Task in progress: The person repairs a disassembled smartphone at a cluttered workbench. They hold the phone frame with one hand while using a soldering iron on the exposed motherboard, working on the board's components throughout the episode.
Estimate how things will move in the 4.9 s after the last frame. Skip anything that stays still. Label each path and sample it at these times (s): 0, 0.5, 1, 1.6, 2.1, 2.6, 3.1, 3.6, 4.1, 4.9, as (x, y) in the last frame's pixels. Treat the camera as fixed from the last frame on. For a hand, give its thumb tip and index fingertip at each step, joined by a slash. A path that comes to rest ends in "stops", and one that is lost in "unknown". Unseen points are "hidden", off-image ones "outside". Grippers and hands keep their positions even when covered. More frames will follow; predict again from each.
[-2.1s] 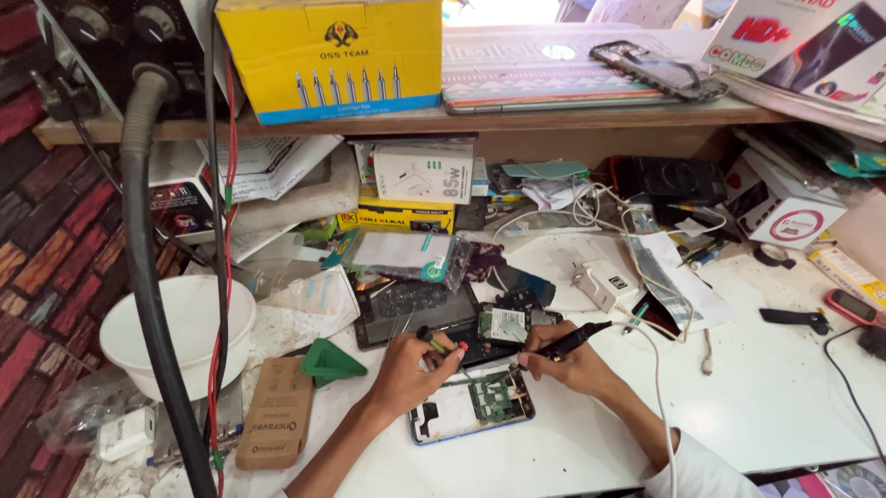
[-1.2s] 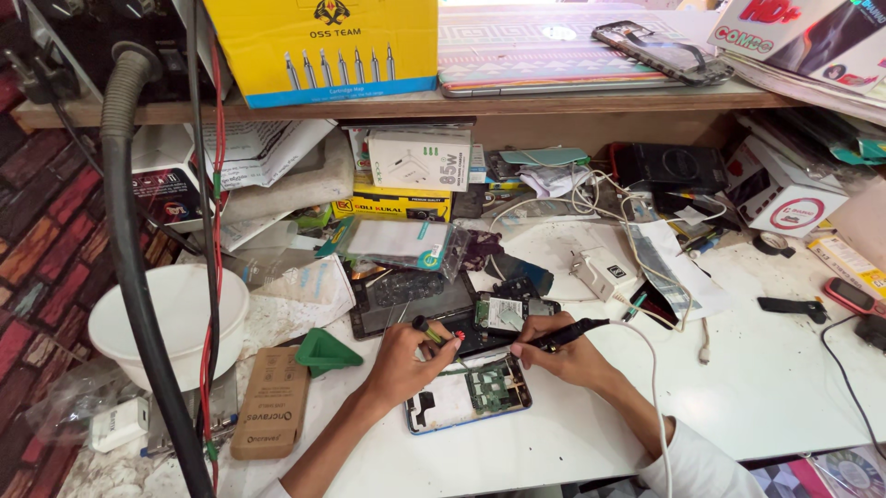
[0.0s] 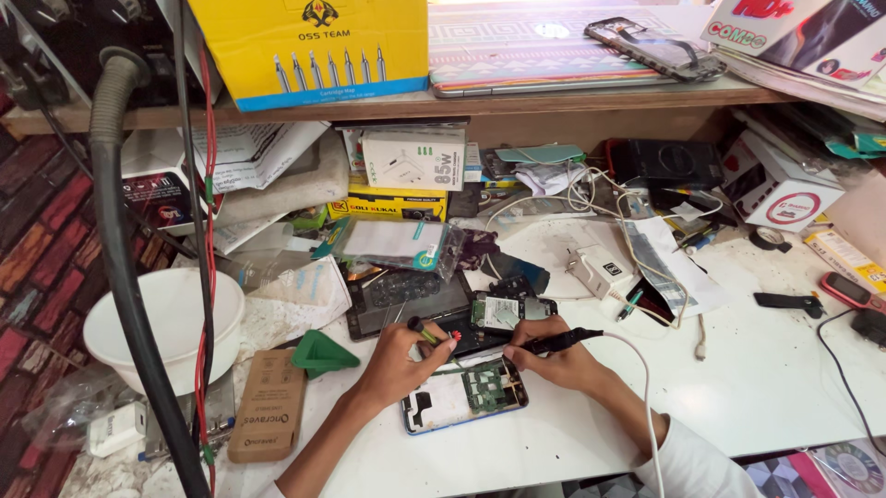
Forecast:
black soldering iron with white cord: (555, 342) (556, 339) (559, 338) (561, 337) (561, 336) (562, 335) stops
right hand: (506, 352)/(518, 360) (509, 350)/(519, 359) (513, 350)/(524, 358) stops

